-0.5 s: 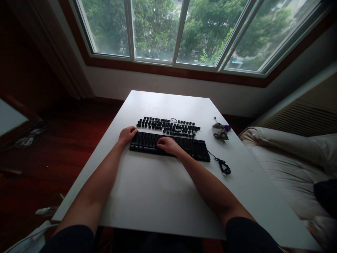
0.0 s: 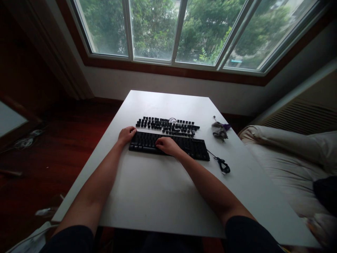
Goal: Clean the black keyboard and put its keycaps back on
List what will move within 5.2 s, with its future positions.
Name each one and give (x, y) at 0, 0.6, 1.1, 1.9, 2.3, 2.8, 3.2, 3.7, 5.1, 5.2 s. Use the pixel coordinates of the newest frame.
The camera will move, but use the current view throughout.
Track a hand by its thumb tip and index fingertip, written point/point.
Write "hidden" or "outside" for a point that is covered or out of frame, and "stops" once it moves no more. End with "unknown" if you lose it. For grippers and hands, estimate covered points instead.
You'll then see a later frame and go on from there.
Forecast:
black keycap: (164, 132) (164, 132) (163, 131) (162, 131) (159, 136) (159, 146) (160, 147) hidden hidden hidden
right hand: (158, 146)/(156, 147) (155, 136)/(159, 142) (161, 132)/(164, 137) (163, 132)/(162, 130) (161, 138)/(159, 137) (161, 147)/(160, 147) (161, 148)/(160, 147) (160, 137)/(163, 141) (168, 133)/(168, 131) (167, 133)/(168, 131)

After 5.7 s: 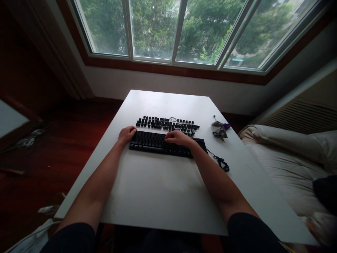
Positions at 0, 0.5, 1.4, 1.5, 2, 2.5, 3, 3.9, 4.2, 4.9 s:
black keycap: (165, 139) (164, 146) hidden hidden hidden hidden hidden hidden hidden hidden
black keycap: hidden (171, 132) (171, 132) (171, 132) (171, 132) (171, 132) (170, 134) (167, 146) (168, 148) (169, 148)
right hand: (166, 141)/(165, 141) (165, 147)/(165, 147) (163, 137)/(168, 140) (163, 137)/(167, 140) (158, 142)/(163, 145) (172, 134)/(170, 135) (170, 135)/(169, 136) (169, 150)/(166, 151) stops

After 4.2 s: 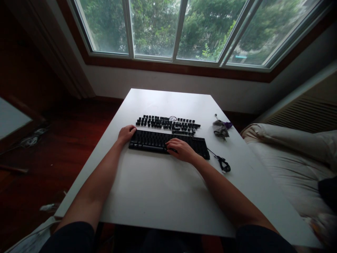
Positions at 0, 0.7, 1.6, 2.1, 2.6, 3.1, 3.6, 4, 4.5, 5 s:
right hand: (169, 151)/(167, 152) (169, 150)/(167, 151) (167, 147)/(165, 146) (168, 148)/(164, 146) (168, 146)/(165, 144) (168, 147)/(166, 145) (168, 147)/(165, 146) (168, 146)/(167, 145) (165, 145)/(170, 150) (166, 145)/(172, 149)

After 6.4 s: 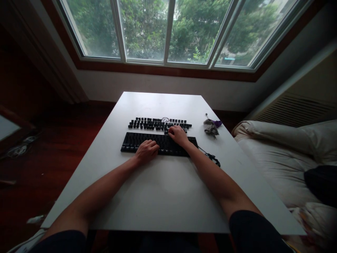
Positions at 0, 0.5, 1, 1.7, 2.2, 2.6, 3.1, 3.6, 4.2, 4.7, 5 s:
black keycap: (166, 133) (164, 131) (163, 131) (162, 139) (161, 146) (161, 147) (162, 146) hidden hidden hidden hidden
right hand: (169, 133)/(169, 133) (165, 134)/(165, 132) (164, 133)/(164, 133) (163, 140)/(161, 138) (162, 147)/(161, 147) (162, 148)/(161, 147) (162, 140)/(164, 145) (161, 140)/(164, 144) (172, 136)/(170, 136) stops

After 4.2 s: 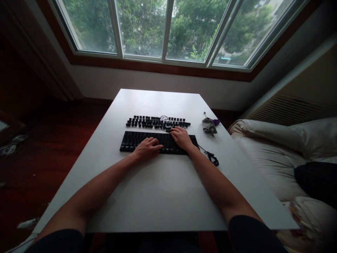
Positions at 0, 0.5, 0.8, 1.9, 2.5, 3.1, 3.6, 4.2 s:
black keycap: (168, 131) (169, 130) (168, 131) (170, 132) (171, 132) (167, 142) (166, 144) (166, 144)
right hand: (171, 134)/(169, 134) (171, 133)/(169, 130) (170, 134)/(169, 132) (173, 134)/(170, 133) (173, 133)/(170, 131) (169, 143)/(168, 142) stops

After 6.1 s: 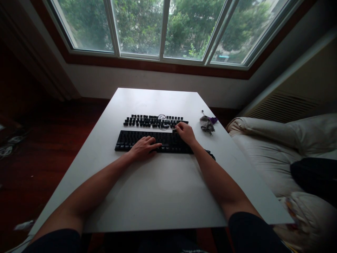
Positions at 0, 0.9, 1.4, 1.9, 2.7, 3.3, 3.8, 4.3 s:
black keycap: (175, 129) (174, 131) (173, 131) (172, 131) (172, 144) stops
right hand: (176, 127)/(177, 129) (174, 133)/(174, 134) (172, 133)/(172, 134) (174, 131)/(171, 129) (176, 145)/(171, 143) stops

